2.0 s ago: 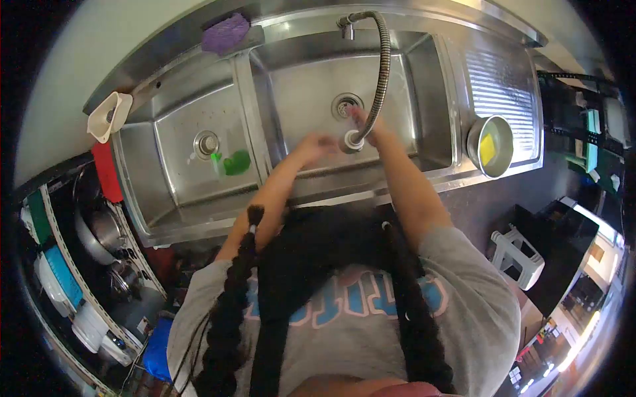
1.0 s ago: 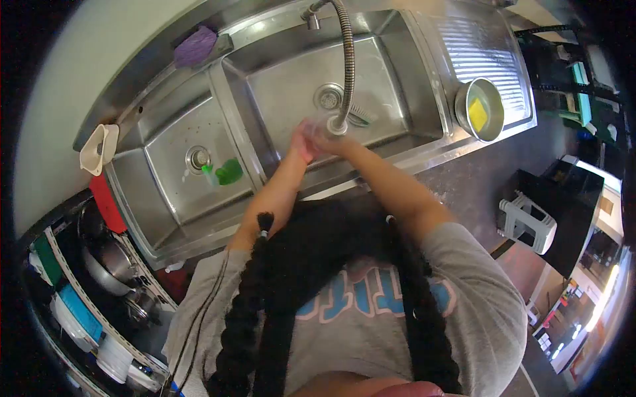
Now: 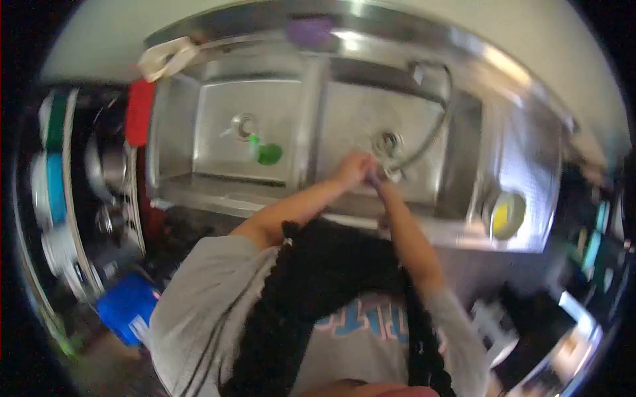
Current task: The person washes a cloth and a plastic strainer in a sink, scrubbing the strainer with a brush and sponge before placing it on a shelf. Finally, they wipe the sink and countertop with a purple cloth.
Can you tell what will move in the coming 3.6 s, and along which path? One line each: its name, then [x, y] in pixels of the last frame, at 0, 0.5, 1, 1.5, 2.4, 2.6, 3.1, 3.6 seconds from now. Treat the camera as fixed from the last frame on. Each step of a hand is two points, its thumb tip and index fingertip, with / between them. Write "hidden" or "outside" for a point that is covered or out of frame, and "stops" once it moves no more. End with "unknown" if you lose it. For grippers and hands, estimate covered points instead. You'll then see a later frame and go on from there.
cream triangular plastic strainer: [167, 58] [167, 58] [165, 58] [185, 61] [392, 153] [364, 128] [347, 112] [347, 112]
dark scouring cloth: hidden [152, 66] [165, 58] [190, 63] [400, 121] [441, 143] hidden hidden
left hand: [370, 161]/[372, 158] [330, 135]/[329, 130] [160, 63]/[166, 61] [178, 81]/[182, 75] [383, 149]/[372, 148] [358, 138]/[352, 136] [370, 162]/[372, 160] [384, 153]/[387, 155]
right hand: [369, 157]/[365, 160] [356, 179]/[355, 173] [387, 166]/[384, 165] [391, 159]/[384, 156] [402, 164]/[403, 150] [420, 157]/[430, 145] [405, 167]/[407, 163] [388, 165]/[383, 168]

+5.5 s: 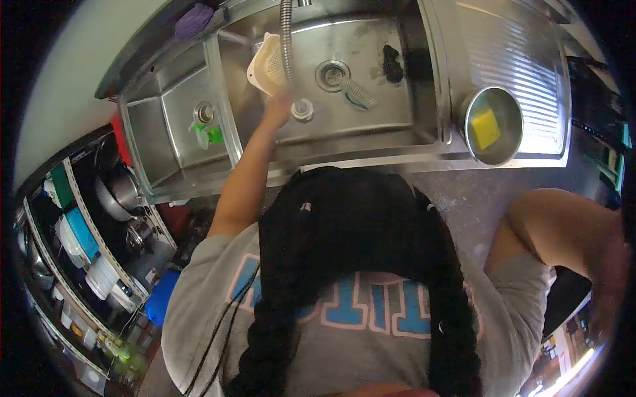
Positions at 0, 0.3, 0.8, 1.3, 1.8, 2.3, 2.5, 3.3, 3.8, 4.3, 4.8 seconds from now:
cream triangular plastic strainer: [268, 66] [268, 66] [268, 66] [268, 66] [268, 66] [268, 66] [268, 65] [294, 102] [307, 102] [296, 103] [297, 95]
yellow sponge: [485, 129] [485, 129] [485, 129] [485, 129] [480, 119] [491, 107] [427, 97] [302, 91] hidden hidden hidden
left hand: [294, 98]/[293, 91] [304, 105]/[302, 98] [322, 127]/[322, 119] [322, 111]/[318, 107] [329, 58]/[332, 61] [312, 61]/[310, 52] [279, 80]/[267, 80] [281, 125]/[278, 100] [275, 127]/[280, 96] [280, 122]/[275, 96] [280, 114]/[274, 89]

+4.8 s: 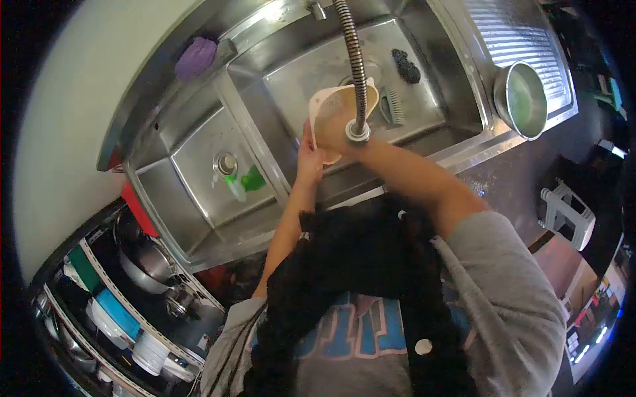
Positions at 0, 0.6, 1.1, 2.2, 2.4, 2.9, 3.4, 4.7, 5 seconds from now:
cream triangular plastic strainer: [338, 117] [343, 115] [345, 118] [347, 116] [347, 118] [328, 96] [337, 111] [347, 116] [341, 115]
left hand: [329, 141]/[313, 116] [332, 138]/[315, 111] [331, 144]/[315, 115] [338, 122]/[328, 113] [344, 129]/[330, 107] [307, 114]/[324, 110] [332, 124]/[319, 113] [313, 135]/[317, 134] [305, 129]/[314, 125]
right hand: [328, 137]/[325, 128] [330, 137]/[331, 125] [339, 126]/[333, 115] [326, 104]/[321, 92] [328, 97]/[325, 90] [321, 126]/[319, 122] [336, 101]/[339, 96] [379, 85]/[365, 85] [390, 95]/[390, 105]

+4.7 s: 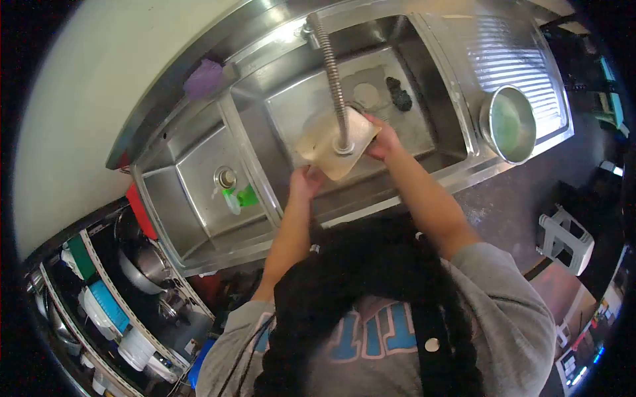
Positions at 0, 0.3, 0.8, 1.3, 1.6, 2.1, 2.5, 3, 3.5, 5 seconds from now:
cream triangular plastic strainer: [335, 142] [332, 140] [337, 137] [325, 146] [322, 150] [321, 147] [321, 154] [311, 135] [303, 122] [334, 133]
yellow sponge: hidden hidden [499, 136] [505, 118] [357, 164] [316, 170] [311, 163] [305, 153] [298, 142] [355, 112]
left hand: [304, 157]/[309, 157] [298, 151]/[307, 149] [316, 133]/[321, 128] [297, 149]/[304, 142] [319, 159]/[318, 155] [293, 155]/[294, 168] [270, 150]/[281, 150] [287, 146]/[299, 141] [291, 147]/[299, 140] [303, 146]/[312, 146]
right hand: [365, 113]/[352, 113] [376, 123]/[377, 132] [506, 110]/[510, 100] [495, 118]/[498, 107] [348, 154]/[350, 148] [302, 144]/[308, 143] [347, 133]/[342, 128] [316, 139]/[326, 131] [300, 148]/[305, 125] [367, 115]/[367, 105]

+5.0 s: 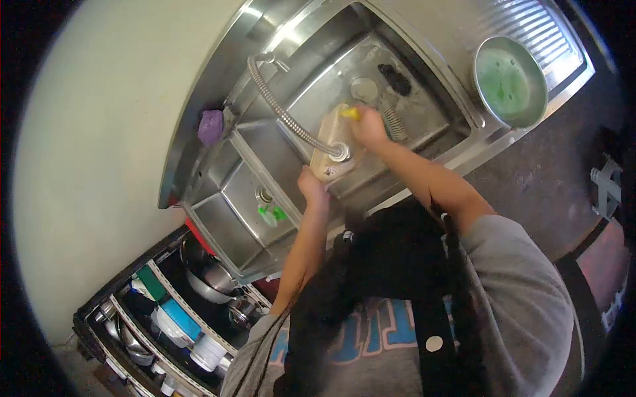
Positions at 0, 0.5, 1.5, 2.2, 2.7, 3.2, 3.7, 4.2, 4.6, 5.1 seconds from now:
cream triangular plastic strainer: [334, 141] [351, 129] [345, 137] [348, 130] [348, 130] [341, 137] [320, 136] [334, 154] [346, 144] [352, 143]
yellow sponge: [351, 114] [340, 152] [503, 75] [508, 88] stops
left hand: [306, 162]/[316, 159] [327, 154]/[328, 150] [351, 158]/[346, 158] [276, 74]/[286, 71] [278, 84]/[277, 81] [351, 131]/[357, 129] [321, 148]/[326, 142] [313, 162]/[325, 158] [328, 155]/[340, 151] [329, 152]/[337, 147]
right hand: [351, 121]/[349, 110] [350, 143]/[344, 132] [510, 74]/[512, 58] [397, 153]/[394, 149] [330, 132]/[326, 140] [341, 163]/[338, 151] [325, 162]/[321, 151] [315, 140]/[313, 121] [348, 128]/[343, 130] [364, 144]/[360, 136]

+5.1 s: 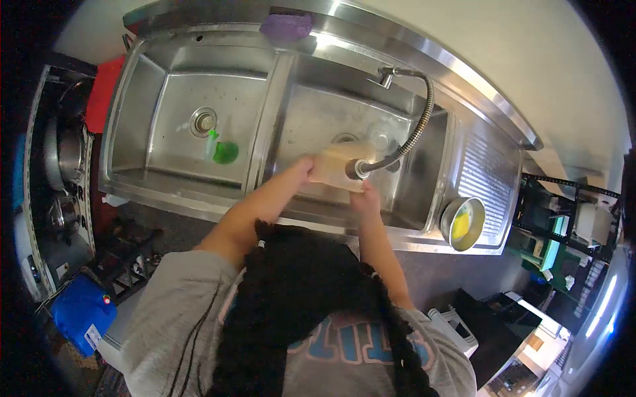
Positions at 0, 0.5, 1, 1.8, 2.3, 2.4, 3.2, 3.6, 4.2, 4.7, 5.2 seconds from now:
cream triangular plastic strainer: [341, 165] [345, 173] [376, 174] [334, 173] [330, 163] [337, 168] [337, 124] [311, 153] [190, 180] [178, 175] [198, 163]
teal scrub brush: [370, 174] [370, 174] [370, 174] [370, 174] [370, 174] [370, 174] [365, 181] [357, 178] [317, 184] [311, 174] [288, 163]
left hand: [320, 153]/[328, 156] [315, 153]/[316, 156] [344, 172]/[343, 168] [315, 149]/[310, 146] [326, 163]/[311, 137] [327, 169]/[317, 144] [315, 159]/[325, 132] [286, 192]/[313, 181] [175, 226]/[174, 209] [162, 219]/[150, 201] [166, 191]/[156, 171]
right hand: [361, 177]/[358, 168] [366, 178]/[367, 169] [372, 206]/[370, 194] [364, 175]/[358, 169] [339, 170]/[347, 157] [349, 157]/[354, 153] [374, 177]/[375, 169] [364, 182]/[365, 171] [325, 194]/[320, 176] [306, 179]/[310, 175] [288, 174]/[290, 160]

